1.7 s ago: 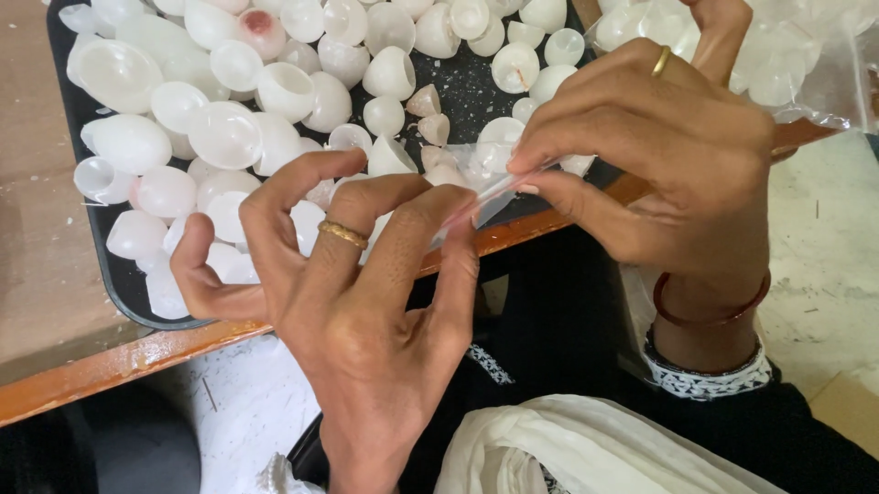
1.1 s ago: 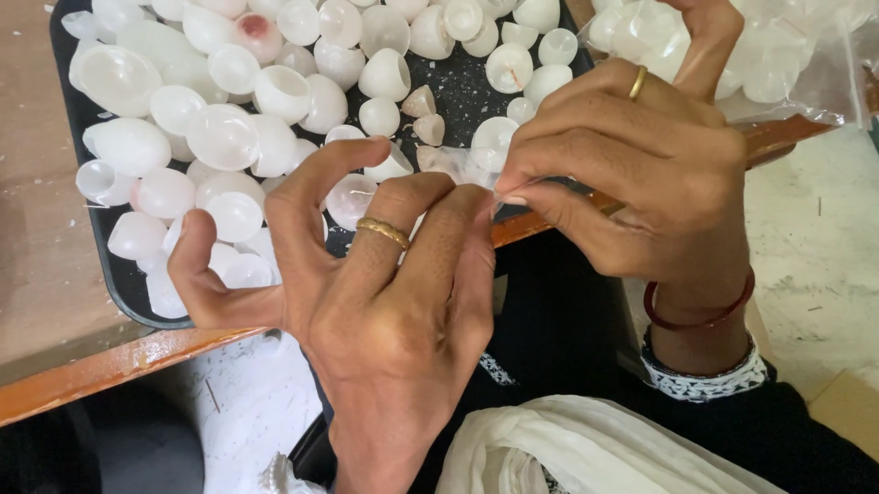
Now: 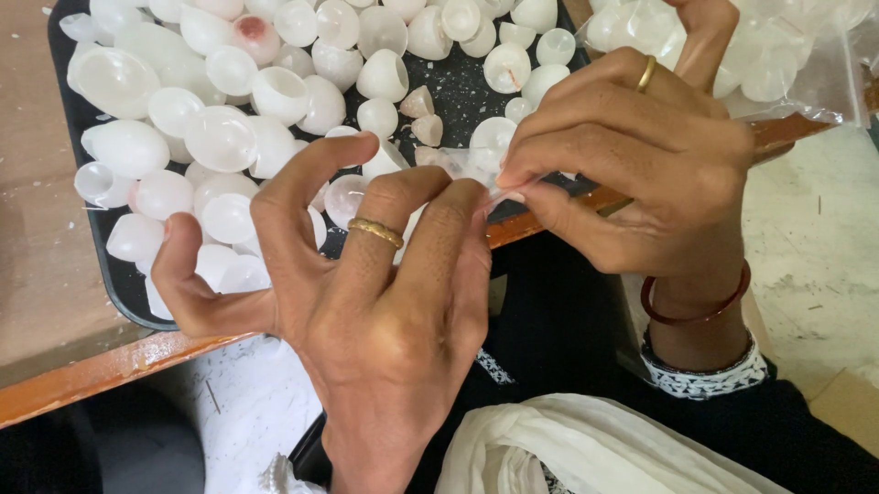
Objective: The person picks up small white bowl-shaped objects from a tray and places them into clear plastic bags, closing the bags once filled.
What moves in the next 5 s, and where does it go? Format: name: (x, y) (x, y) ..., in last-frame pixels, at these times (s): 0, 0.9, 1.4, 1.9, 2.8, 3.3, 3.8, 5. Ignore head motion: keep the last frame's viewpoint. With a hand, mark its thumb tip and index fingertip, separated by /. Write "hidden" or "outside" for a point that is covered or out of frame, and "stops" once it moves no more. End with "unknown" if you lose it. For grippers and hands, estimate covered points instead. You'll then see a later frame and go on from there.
clear zip bag filled with white bowls: (467, 176) (471, 178) (466, 177) (469, 175) (371, 219) (629, 89) (735, 85) (757, 111)
left hand: (472, 216)/(469, 181) (485, 217)/(481, 187) (473, 219)/(474, 189) (491, 203)/(486, 188) (240, 195)/(219, 188) (461, 129)/(402, 39) (770, 122)/outside (653, 233)/(655, 139)
right hand: (504, 177)/(519, 177) (511, 178)/(529, 174) (523, 156)/(543, 153) (503, 180)/(526, 166) (524, 190)/(518, 140) (767, 78)/(752, 77) (771, 65)/outside (787, 68)/(786, 28)

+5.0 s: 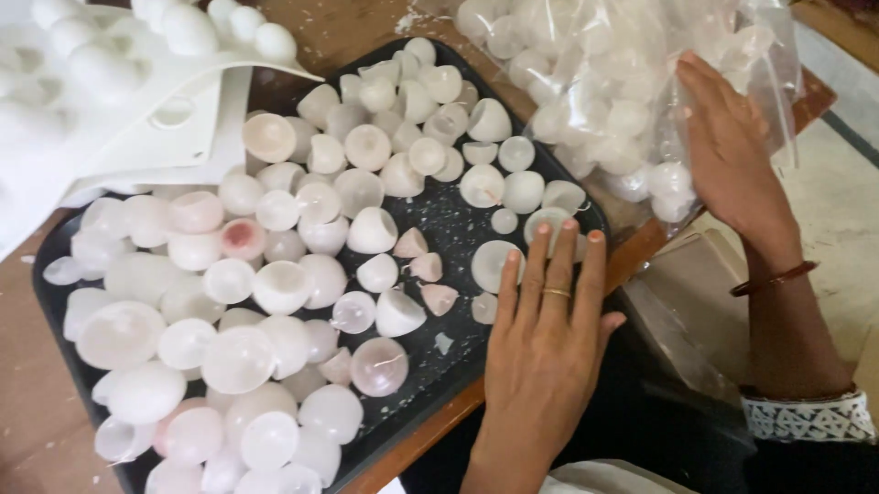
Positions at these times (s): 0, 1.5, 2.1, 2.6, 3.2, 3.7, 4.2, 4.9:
clear zip bag filled with white bowls: (680, 137) (675, 117) stops
clear zip bag: hidden hidden hidden hidden (686, 342) (454, 407) (409, 408) (416, 411)
left hand: (622, 316)/(590, 234) (653, 222)/(652, 152) (586, 227)/(586, 197) (597, 271)/(606, 248) (547, 375)/(541, 317) (374, 437)/(380, 413) (323, 408)/(334, 401) (418, 476)/(371, 466)
right hand: (688, 109)/(674, 70) (757, 189)/(786, 142) (676, 272)/(679, 262) (700, 282)/(707, 277) (804, 251)/(763, 257) (585, 322)/(508, 260) (488, 473)/(490, 460) (510, 397)/(517, 392)

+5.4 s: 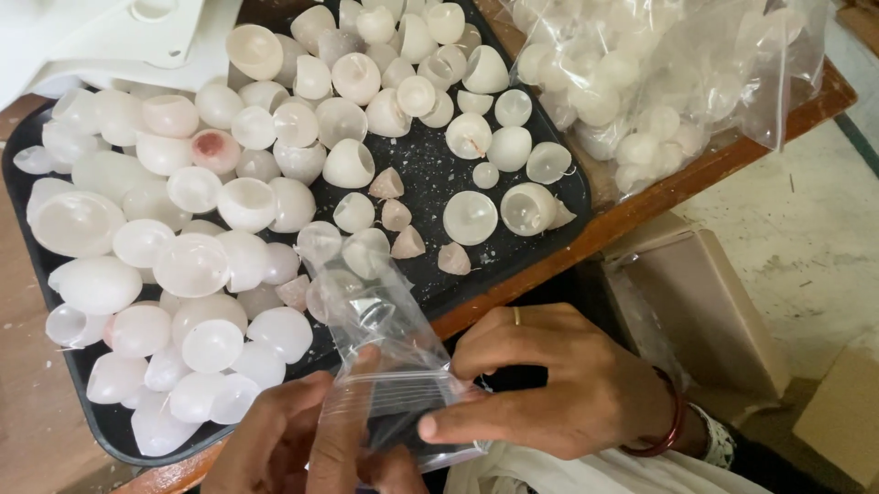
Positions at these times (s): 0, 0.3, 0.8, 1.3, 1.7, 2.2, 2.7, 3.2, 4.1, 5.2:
clear zip bag: (387, 357) (376, 361) (423, 315) (440, 287) (418, 280) (436, 270) (426, 294) (434, 280) (431, 288) (311, 352)
small white bowl: (470, 217) (470, 217) (515, 217) (463, 289) (484, 289) (469, 281) (391, 298) (421, 296) (424, 274) hidden
small cream-white bowl: (527, 209) (527, 209) (527, 209) (527, 209) (527, 209) (527, 209) (527, 209) (566, 147) (443, 306) (356, 351)
left hand: (358, 406)/(343, 374) (317, 393)/(289, 330) (387, 334)/(372, 251) (433, 341)/(433, 229) (439, 342)/(432, 229) (439, 316)/(418, 215) (378, 319)/(351, 207) (411, 299)/(387, 194) (404, 321)/(379, 201) (295, 372)/(223, 272)
right hand: (468, 408)/(451, 401) (482, 275)/(472, 196) (498, 266)/(491, 174) (489, 330)/(471, 271) (501, 307)/(511, 269) (517, 272)/(486, 210) (553, 247)/(547, 182) (624, 150)/(544, 122) (633, 122)/(619, 118) (521, 146)/(475, 133)

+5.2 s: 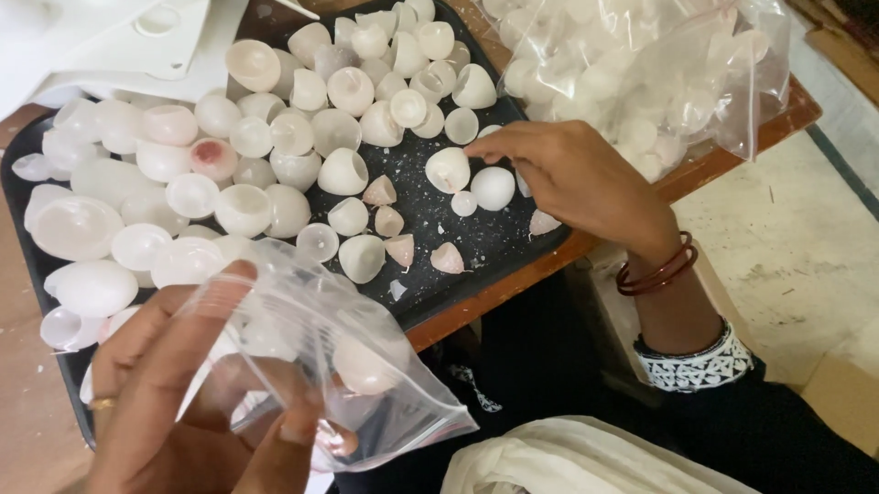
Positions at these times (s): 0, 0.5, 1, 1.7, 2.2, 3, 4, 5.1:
clear zip bag: (323, 364) (247, 410) (181, 451) (362, 300) (387, 321) (350, 383) (370, 367) (386, 270)
small cream-white bowl: (365, 362) hidden hidden hidden (372, 346) hidden hidden hidden
small pinkish-white bowl: hidden (329, 297) (329, 297) (443, 342) (421, 333) (383, 371) (392, 370) (379, 307)
small white bowl: (284, 210) (284, 210) (284, 210) (284, 210) (284, 210) (322, 222) (433, 172) (411, 257)
right hand: (518, 162)/(474, 150) (372, 299)/(348, 271) (352, 309)/(327, 274) (533, 377)/(528, 257) (474, 395)/(466, 318) (331, 253)/(307, 201) (402, 197)/(401, 182) (462, 220)/(434, 138)

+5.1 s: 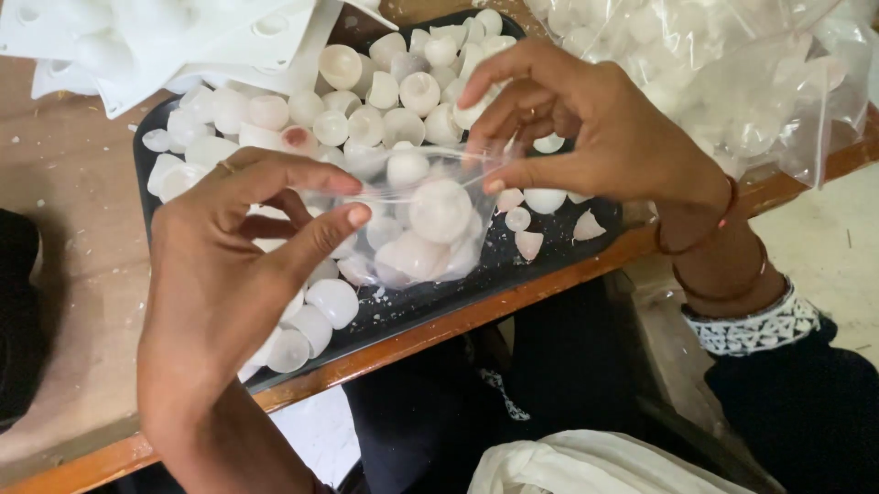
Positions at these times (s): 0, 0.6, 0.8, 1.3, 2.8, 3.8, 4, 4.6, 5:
clear zip bag: (419, 220) (417, 190) (427, 184) (418, 192) (430, 212) (430, 203) (432, 201) (436, 205) (438, 205)
small pinkish-white bowl: (409, 257) (403, 229) (412, 220) (406, 224) (416, 242) (413, 237) stops
small white bowl: (441, 210) (449, 189) (455, 179) (450, 181) (452, 197) (448, 187) stops
left hand: (361, 215)/(348, 177) (440, 159)/(420, 84) (416, 151)/(418, 106) (424, 167)/(417, 129) (426, 179)/(428, 167) (436, 186)/(434, 161) (435, 185)/(437, 165) stops
right hand: (489, 185)/(472, 111) (487, 139)/(483, 130) (498, 144)/(496, 134) (502, 152)/(503, 145) (498, 162)/(498, 158) (480, 180)/(482, 169) (476, 177)/(478, 164) (476, 177)/(475, 171) (465, 180)/(468, 171)

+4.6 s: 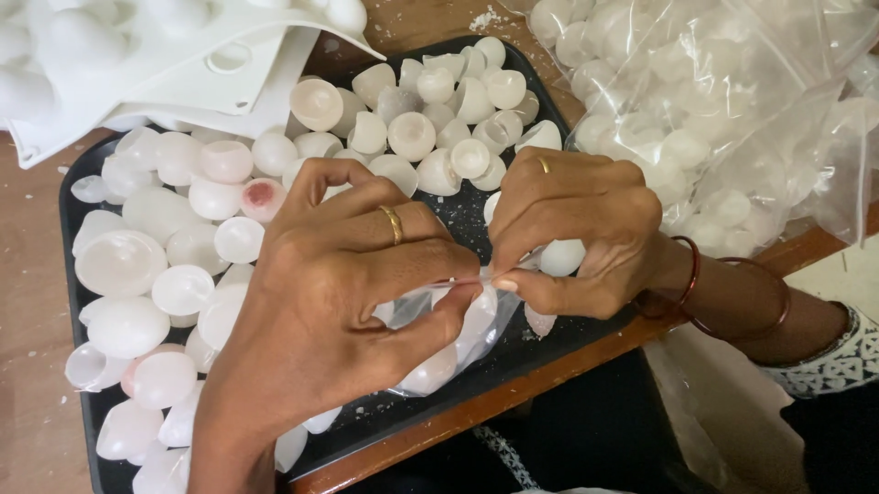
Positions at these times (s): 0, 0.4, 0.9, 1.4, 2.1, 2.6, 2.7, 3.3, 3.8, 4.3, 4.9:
clear zip bag: (460, 316) (463, 316) (447, 321) (494, 313) (485, 316) (479, 319) (479, 320) (478, 317) stops
small pinkish-white bowl: (427, 368) (425, 368) (420, 374) (476, 350) (476, 349) (475, 351) (475, 352) (474, 351) (471, 351) (470, 352) (459, 349)
small white bowl: (477, 314) (476, 314) (468, 318) (529, 305) (509, 302) (502, 302) (502, 303) (503, 300) (499, 299) stops
left hand: (460, 296)/(468, 277) (467, 297)/(467, 278) (447, 304)/(442, 283) (413, 314)/(423, 298) (452, 296)/(456, 280) (449, 291)/(458, 279) (447, 292)/(455, 280) (441, 290)/(452, 278) (447, 278)/(455, 275) (449, 294)/(456, 281) (439, 288)/(441, 288)
right hand: (507, 269)/(508, 266) (493, 272)/(499, 265) (510, 267)/(531, 250) (574, 283)/(589, 208) (501, 267)/(514, 255) (501, 265)/(507, 259) (502, 267)/(504, 255) (499, 262)/(508, 251) (494, 257)/(503, 250) (495, 263)/(503, 254) (507, 255)/(511, 234)

